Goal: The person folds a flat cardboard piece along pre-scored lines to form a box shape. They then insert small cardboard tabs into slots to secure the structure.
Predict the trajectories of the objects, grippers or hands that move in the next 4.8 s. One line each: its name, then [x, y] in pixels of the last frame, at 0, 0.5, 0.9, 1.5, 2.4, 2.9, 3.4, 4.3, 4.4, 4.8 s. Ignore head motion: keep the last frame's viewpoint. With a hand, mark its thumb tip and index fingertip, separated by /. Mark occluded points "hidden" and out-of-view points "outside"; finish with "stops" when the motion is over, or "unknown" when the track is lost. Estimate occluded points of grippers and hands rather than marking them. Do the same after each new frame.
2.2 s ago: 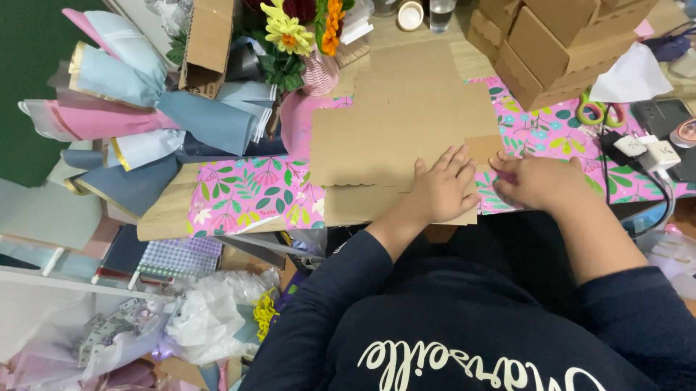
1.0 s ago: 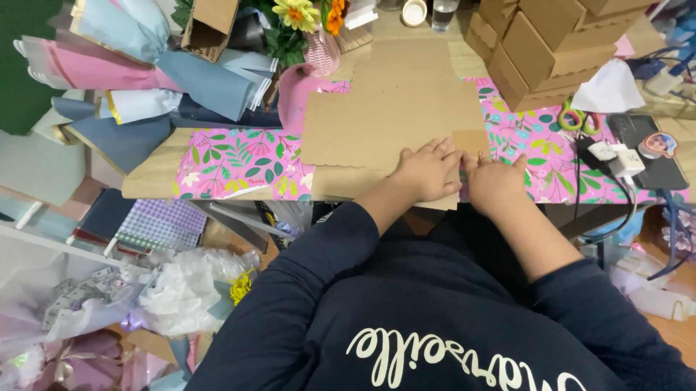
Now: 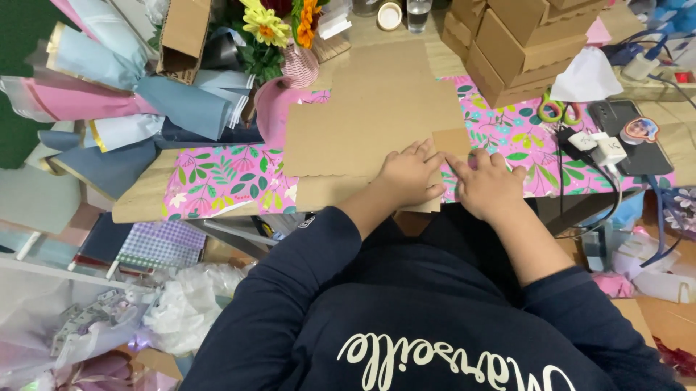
flat brown cardboard box blank with scalloped edges: [376, 133] [376, 132] [376, 130] [375, 125] [376, 119] stops
left hand: [442, 189]/[444, 155] [441, 185]/[440, 153] [391, 186]/[393, 155] [394, 190]/[390, 169] [396, 140]/[384, 123] [393, 140]/[396, 119] [389, 136]/[401, 129] [378, 173]/[380, 128] [375, 178]/[375, 137] [363, 176]/[364, 158]
right hand: [463, 179]/[452, 162] [456, 179]/[471, 152] [465, 178]/[473, 153] [422, 183]/[421, 161] [422, 134]/[426, 126] [415, 127]/[418, 117] [416, 137]/[413, 130] [387, 175]/[393, 125] [387, 171]/[393, 125] [380, 181]/[384, 134]

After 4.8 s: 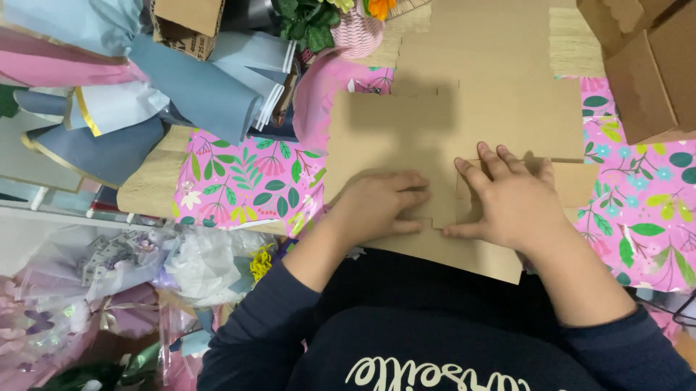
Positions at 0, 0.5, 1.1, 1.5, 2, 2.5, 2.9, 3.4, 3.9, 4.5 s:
left hand: [423, 226]/[427, 197] [423, 214]/[415, 195] [421, 188]/[424, 177] [427, 198]/[426, 184] [424, 206]/[427, 182] [417, 214]/[435, 191] [408, 223]/[424, 194] [370, 223]/[371, 199] [353, 226]/[357, 195] [354, 214]/[347, 200]
right hand: [444, 234]/[460, 164] [442, 211]/[442, 187] [449, 178]/[455, 161] [445, 195]/[450, 184] [427, 225]/[443, 190] [427, 234]/[440, 190] [431, 249]/[445, 194] [429, 225]/[450, 187] [408, 214]/[419, 183] [409, 199]/[414, 184]

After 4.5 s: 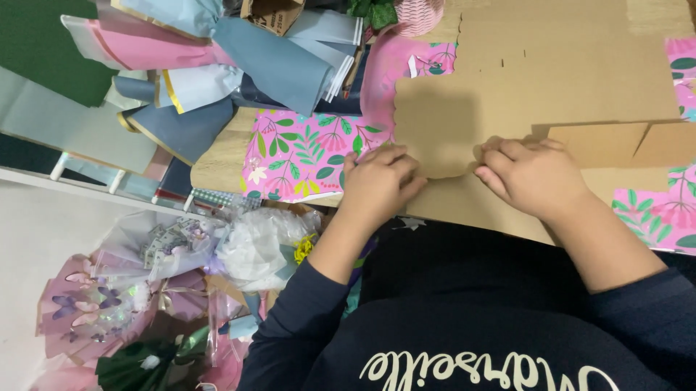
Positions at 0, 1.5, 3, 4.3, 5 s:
flat brown cardboard box blank with scalloped edges: [530, 106] [538, 106] [537, 121] [537, 122] [539, 134]
left hand: [422, 183]/[413, 171] [430, 186]/[438, 160] [425, 196]/[424, 187] [418, 191]/[413, 183] [406, 149]/[394, 124]
right hand: [479, 168]/[484, 153] [463, 215]/[452, 169] [476, 209]/[473, 187] [458, 248]/[458, 192] [477, 258]/[469, 223]

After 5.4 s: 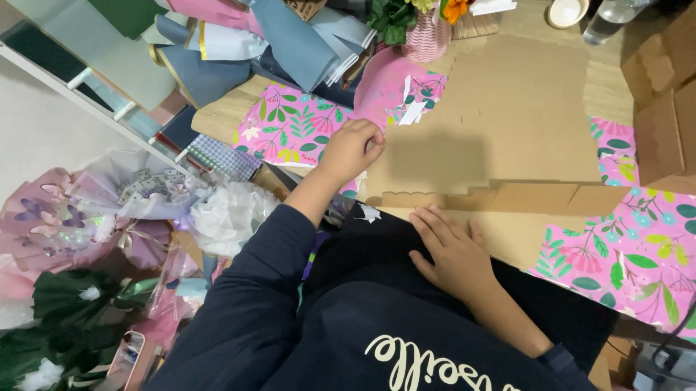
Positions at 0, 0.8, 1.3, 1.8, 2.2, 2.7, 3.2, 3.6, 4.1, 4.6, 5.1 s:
flat brown cardboard box blank with scalloped edges: [487, 161] [484, 158] [490, 151] [488, 156] [490, 171] [509, 193] [516, 214] [520, 219] [581, 209] [663, 206] [566, 186]
left hand: [381, 149]/[378, 143] [392, 143]/[394, 128] [396, 142]/[401, 119] [402, 154]/[399, 129] [399, 168]/[401, 153] [399, 176]/[418, 178] [438, 177]/[447, 145] [433, 173]/[438, 141] [459, 171]/[448, 143] [501, 147]/[496, 105] [444, 117]/[443, 112]
right hand: [414, 251]/[412, 215] [414, 255]/[413, 216] [425, 239]/[428, 211] [444, 234]/[454, 202] [460, 242]/[474, 217] [498, 261]/[526, 239] [513, 282]/[539, 260] [514, 282]/[532, 256] [636, 303]/[619, 258] outside outside

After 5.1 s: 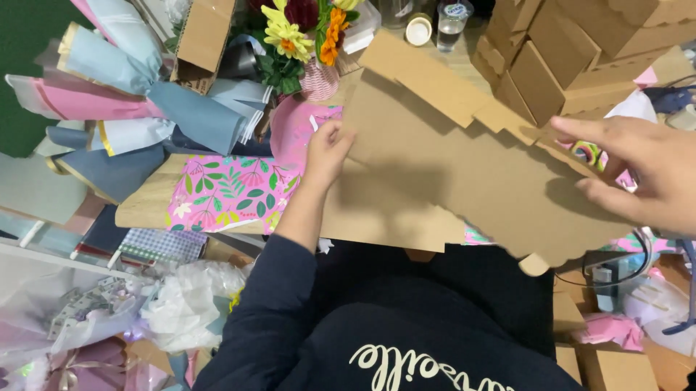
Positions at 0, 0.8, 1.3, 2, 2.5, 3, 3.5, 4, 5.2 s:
flat brown cardboard box blank with scalloped edges: [462, 157] [379, 166] [377, 171] [379, 170] [382, 163] [381, 162] [386, 166] [390, 166] [394, 164]
left hand: [354, 134]/[352, 130] [324, 186]/[307, 154] [409, 199]/[408, 187] [408, 177]/[406, 174] [426, 238]/[426, 186] [426, 219]/[423, 195] [421, 211]/[421, 190] [368, 229]/[363, 194] [375, 187]/[367, 169]
right hand: [586, 184]/[555, 119] [438, 211]/[437, 187] [430, 206]/[433, 192] [429, 181]/[433, 167] [433, 214]/[429, 189] [433, 213]/[432, 190] [437, 206]/[439, 196] [424, 210]/[424, 189] [398, 179]/[402, 176]

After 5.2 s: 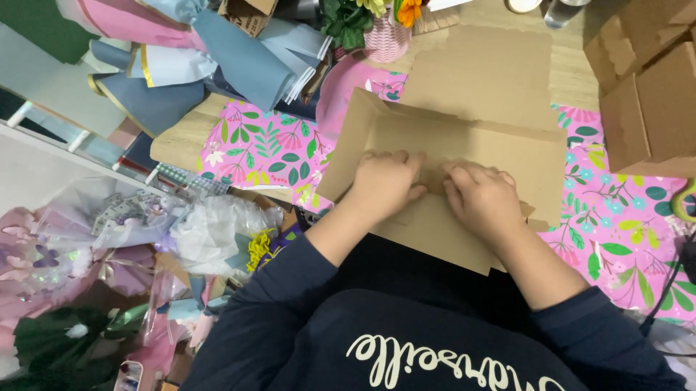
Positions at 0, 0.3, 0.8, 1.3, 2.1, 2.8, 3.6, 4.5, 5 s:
flat brown cardboard box blank with scalloped edges: [448, 165] [446, 162] [444, 159] [440, 169] [447, 153] [448, 152] [452, 154] [445, 150] [445, 156]
left hand: [420, 187]/[416, 164] [426, 188]/[431, 177] [418, 208]/[430, 181] [377, 220]/[380, 193] [368, 175]/[379, 175] [381, 176]/[382, 168] [381, 222]/[386, 172] [377, 234]/[377, 194] [355, 219]/[359, 202]
right hand: [448, 183]/[453, 179] [447, 200]/[444, 193] [437, 209]/[434, 189] [402, 226]/[412, 181] [415, 184]/[413, 176] [407, 176]/[407, 172] [391, 213]/[391, 178] [403, 221]/[409, 190] [413, 219]/[418, 194]

